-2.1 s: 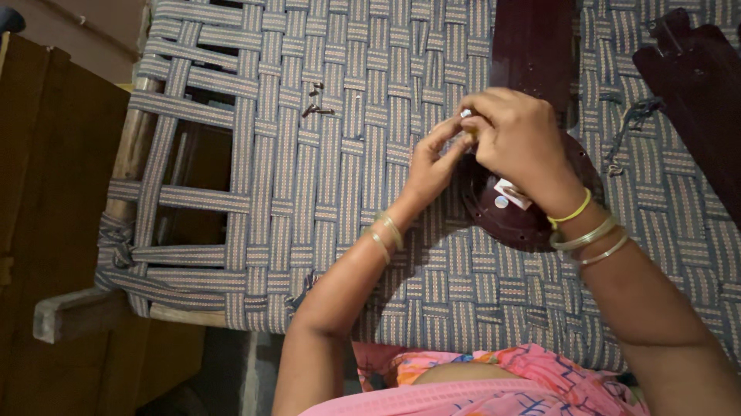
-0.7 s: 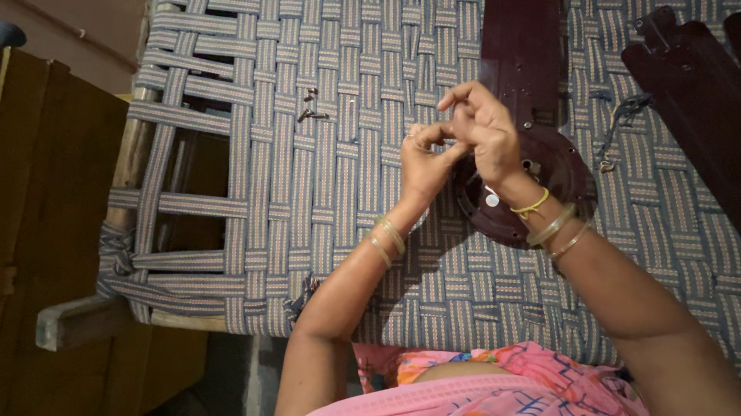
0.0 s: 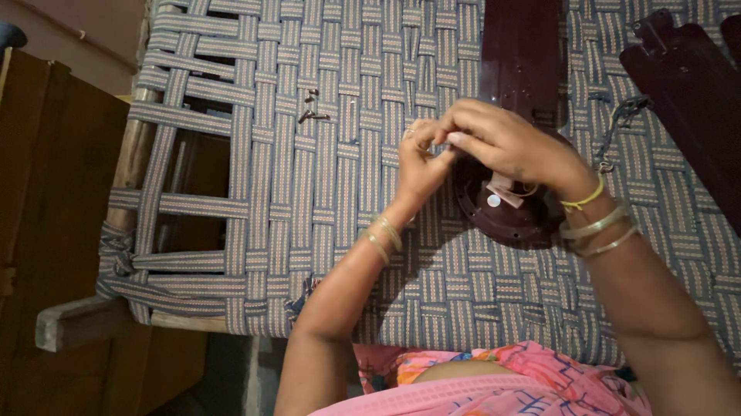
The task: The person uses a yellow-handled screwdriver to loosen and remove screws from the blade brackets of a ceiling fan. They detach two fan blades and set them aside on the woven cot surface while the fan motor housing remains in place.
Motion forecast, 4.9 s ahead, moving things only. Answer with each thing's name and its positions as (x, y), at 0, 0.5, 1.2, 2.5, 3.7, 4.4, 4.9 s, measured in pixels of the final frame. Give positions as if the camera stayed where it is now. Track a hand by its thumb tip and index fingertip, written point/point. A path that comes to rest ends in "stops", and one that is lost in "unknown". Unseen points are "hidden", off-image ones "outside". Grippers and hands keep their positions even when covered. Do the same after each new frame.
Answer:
yellow-handled screwdriver: hidden hidden hidden hidden (551, 166) (527, 168) (525, 167)
maroon fan motor housing with attached blade: (524, 183) (524, 183) (524, 183) (528, 184) (455, 211) (476, 231) (481, 233)
left hand: (459, 145)/(453, 131) (462, 141)/(459, 130) (468, 147)/(464, 137) (474, 164)/(464, 150) (415, 160)/(409, 164) (433, 180)/(432, 188) (445, 158)/(447, 164)
right hand: (453, 137)/(446, 136) (472, 136)/(450, 133) (471, 99)/(467, 115) (600, 93)/(596, 110) (562, 148)/(558, 134) (544, 151)/(546, 146) (542, 153)/(549, 143)

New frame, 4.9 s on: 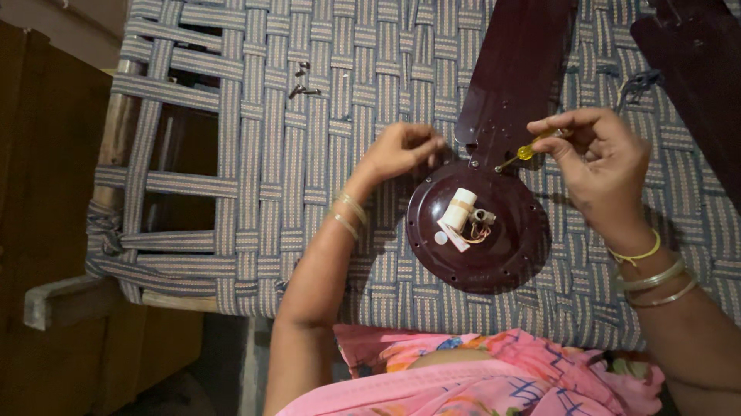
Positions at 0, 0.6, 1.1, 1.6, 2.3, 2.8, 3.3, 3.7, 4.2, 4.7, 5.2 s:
yellow-handled screwdriver: (528, 150) (518, 150) (513, 148) (520, 145) (538, 144) (537, 145) (534, 150) (532, 147) (528, 152) (502, 139) (557, 165)
left hand: (444, 142)/(447, 148) (503, 167)/(509, 154) (503, 167)/(498, 150) (485, 142)/(493, 132) (460, 123)/(456, 114) (461, 122)/(458, 116) (465, 122)/(459, 117) (465, 122)/(459, 117) (467, 122)/(460, 117) (476, 141)/(475, 117) (469, 139)/(477, 115)
right hand: (547, 136)/(554, 125) (533, 134)/(527, 124) (539, 131)/(510, 139) (552, 111)/(559, 157) (545, 124)/(554, 112) (564, 126)/(558, 107) (551, 126)/(553, 122) (545, 132)/(549, 117) (542, 143)/(546, 134) (517, 145)/(517, 136) (569, 128)/(580, 123)

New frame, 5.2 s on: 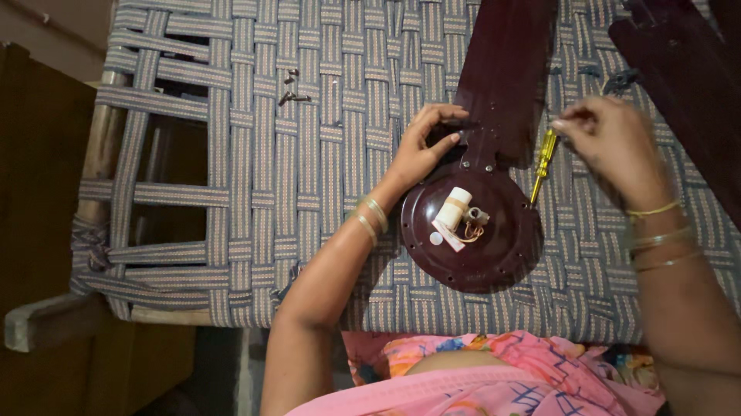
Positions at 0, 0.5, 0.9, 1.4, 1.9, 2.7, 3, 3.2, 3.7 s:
yellow-handled screwdriver: (544, 162) (557, 160) (534, 139) (522, 143) (522, 144) (517, 145) (518, 142) stops
left hand: (458, 139)/(465, 115) (455, 139)/(462, 118) (459, 138)/(466, 118) (460, 137)/(466, 118) (461, 138)/(468, 118) (459, 139)/(464, 120) (457, 118)/(444, 90) (462, 128)/(449, 105) (462, 130)/(462, 127)
right hand: (555, 125)/(565, 120) (549, 147)/(559, 127) (552, 123)/(554, 102) (533, 132)/(540, 111) (537, 121)/(537, 106) (530, 128)/(529, 118) (534, 127)/(536, 116) (531, 127)/(534, 112) (530, 121)/(531, 105)

